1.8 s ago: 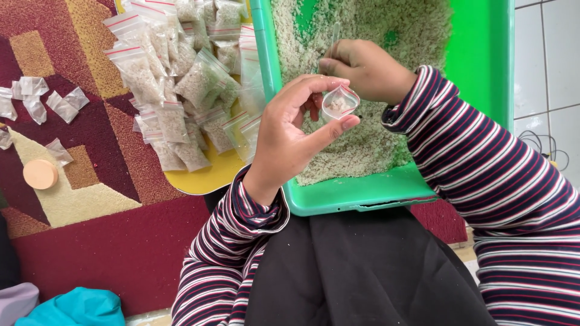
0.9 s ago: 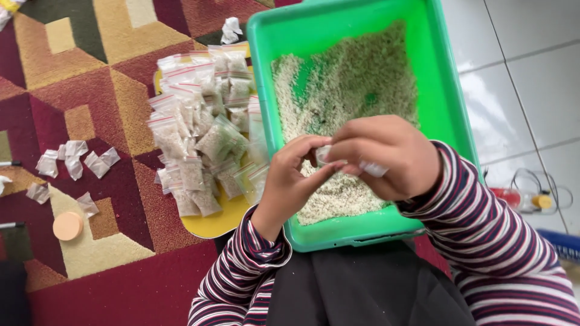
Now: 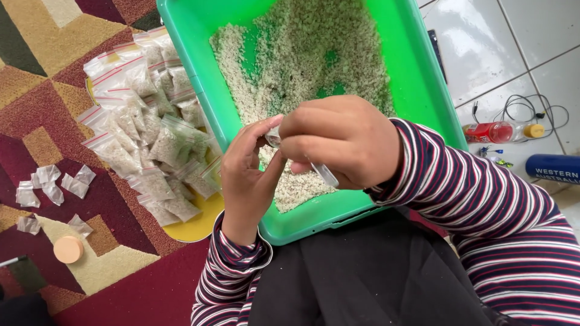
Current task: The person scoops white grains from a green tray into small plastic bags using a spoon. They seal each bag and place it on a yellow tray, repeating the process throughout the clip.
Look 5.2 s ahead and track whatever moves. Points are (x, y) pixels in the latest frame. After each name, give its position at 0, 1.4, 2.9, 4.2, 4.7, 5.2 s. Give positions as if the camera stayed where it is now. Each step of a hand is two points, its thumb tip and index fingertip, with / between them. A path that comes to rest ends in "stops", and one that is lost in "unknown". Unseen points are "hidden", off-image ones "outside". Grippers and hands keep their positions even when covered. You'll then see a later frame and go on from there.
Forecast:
clear plastic spoon: (315, 165) (302, 140) (320, 111) (341, 92) (319, 118) (326, 118)
small zip plastic bag: (275, 137) (274, 139) (265, 144) (281, 135) (287, 138) (284, 134)
left hand: (289, 144)/(281, 120) (284, 149)/(270, 119) (243, 146)/(245, 135) (284, 159)/(293, 150) (285, 164)/(299, 164) (281, 157)/(279, 176)
right hand: (293, 163)/(284, 154) (349, 156)/(314, 137) (275, 126)/(281, 120) (286, 95)/(297, 109) (274, 148)/(291, 160) (277, 123)/(295, 136)

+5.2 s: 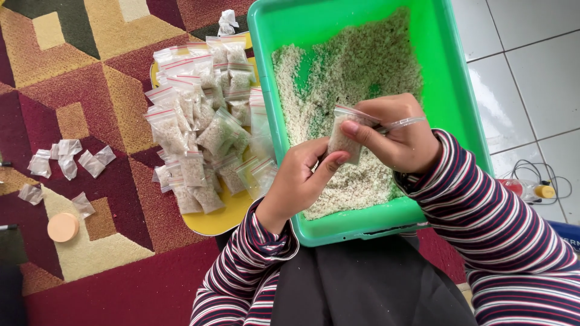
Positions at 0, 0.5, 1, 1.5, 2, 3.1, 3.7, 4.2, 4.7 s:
clear plastic spoon: (390, 126) (399, 109) (380, 124) (262, 161) (179, 87) (245, 182) (249, 185) (255, 188) (363, 218)
small zip plastic bag: (350, 133) (340, 127) (322, 142) (205, 164) (149, 98) hidden hidden hidden hidden
small zip plastic bag: hidden hidden hidden hidden hidden hidden hidden (215, 174) (301, 185)
left hand: (347, 151)/(336, 170) (339, 154)/(339, 164) (313, 177)/(300, 192) (195, 197)/(202, 204) (141, 121)/(146, 140) (150, 110)/(148, 132) (169, 160)/(175, 174) (235, 188)/(206, 172) (312, 208)/(309, 200)
right hand: (345, 123)/(354, 139) (352, 136)/(369, 134) (336, 129)/(358, 139) (218, 151)/(247, 156) (163, 87)/(185, 92) (260, 166)/(264, 170) (243, 154)/(244, 159) (227, 170)/(243, 173) (324, 202)/(325, 198)

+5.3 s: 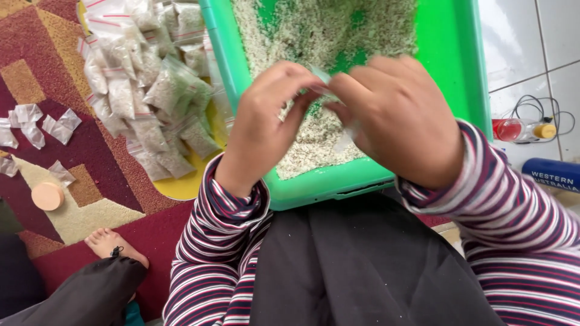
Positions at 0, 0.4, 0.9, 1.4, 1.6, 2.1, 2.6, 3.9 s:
clear plastic spoon: (347, 136) (315, 88) (327, 60) (335, 65) (335, 70) (328, 63) (333, 70) (347, 43)
small zip plastic bag: (322, 81) (301, 69) (296, 47) (300, 52) (297, 65) (291, 65) (290, 63) (299, 72)
left hand: (315, 90)/(324, 90) (296, 67)/(306, 63) (301, 80)/(298, 72) (303, 79)/(304, 86) (290, 78)/(290, 91) (287, 92)/(279, 101) (286, 65)/(286, 80) (301, 62)/(302, 39)
right hand: (333, 102)/(347, 102) (296, 70)/(322, 78) (300, 70)/(303, 75) (304, 72)/(322, 87) (300, 74)/(319, 91) (301, 71)/(314, 85) (293, 71)/(280, 60) (314, 49)/(318, 51)

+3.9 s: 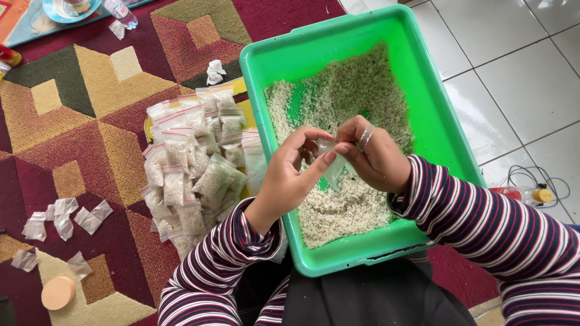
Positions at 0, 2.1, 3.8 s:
clear plastic spoon: (363, 139) (352, 135) (351, 123)
small zip plastic bag: (330, 161) (344, 177) (340, 161)
left hand: (335, 155)/(332, 140) (344, 189)/(339, 156) (340, 173)/(330, 138)
right hand: (339, 145)/(341, 146) (352, 118)/(354, 126) (356, 106)/(350, 110)

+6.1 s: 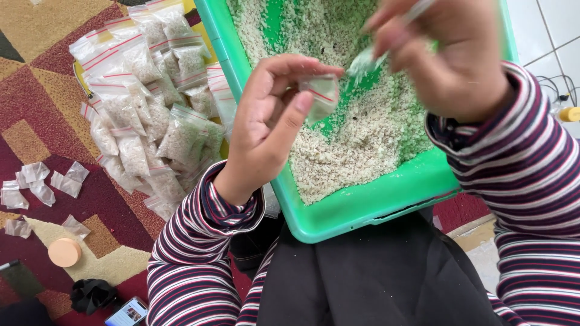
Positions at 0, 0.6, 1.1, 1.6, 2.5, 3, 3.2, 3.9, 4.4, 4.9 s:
clear plastic spoon: (394, 32) (363, 100) (397, 50) (386, 91) (340, 53) (333, 53) (359, 50) (428, 100) (355, 96) (363, 100)
small zip plastic bag: (320, 96) (327, 103) (326, 110) (331, 115) (336, 119) (340, 132) (330, 114) (348, 121) (319, 96) (331, 98)
left hand: (306, 95)/(311, 66) (314, 126)/(335, 78) (338, 132)/(338, 88) (344, 144)/(339, 94) (344, 147)/(343, 95) (347, 162)/(351, 108) (337, 137)/(341, 99) (357, 142)/(353, 103) (306, 98)/(332, 64) (332, 115)/(324, 68)
right hand: (402, 43)/(388, 33) (335, 132)/(324, 130) (363, 108)/(352, 50) (343, 120)/(348, 109) (319, 57)/(322, 65) (317, 51)/(323, 74) outside/(357, 35) outside/(491, 80) (341, 148)/(345, 113) (323, 136)/(330, 129)

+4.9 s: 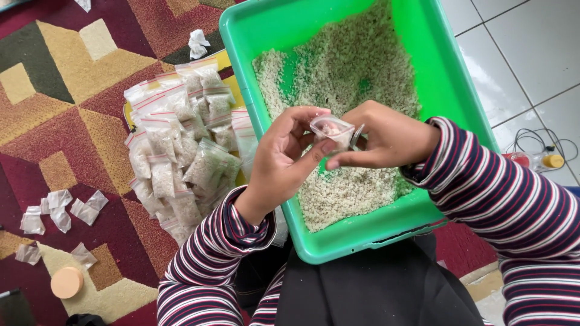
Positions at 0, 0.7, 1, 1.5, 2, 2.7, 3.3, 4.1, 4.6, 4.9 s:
clear plastic spoon: (357, 136) (349, 150) (347, 161) (357, 134) (339, 93) (330, 95) (339, 109) (356, 134) (382, 149) (374, 154)
small zip plastic bag: (333, 133) (335, 143) (342, 144) (337, 150) (321, 131) (328, 135) (346, 144) (332, 124) (348, 144) (345, 148)
left hand: (333, 146)/(327, 111) (328, 144)/(327, 135) (333, 158)/(338, 105) (333, 170)/(348, 121) (327, 153)/(321, 115) (330, 156)/(328, 121) (350, 159)/(347, 133) (320, 123)/(336, 103) (347, 154)/(351, 138) (347, 149)/(342, 146)
right hand: (325, 163)/(332, 159) (314, 167)/(333, 166) (318, 170)/(333, 167) (332, 165)/(333, 162) (326, 118)/(328, 110) (319, 117)/(325, 114) unknown

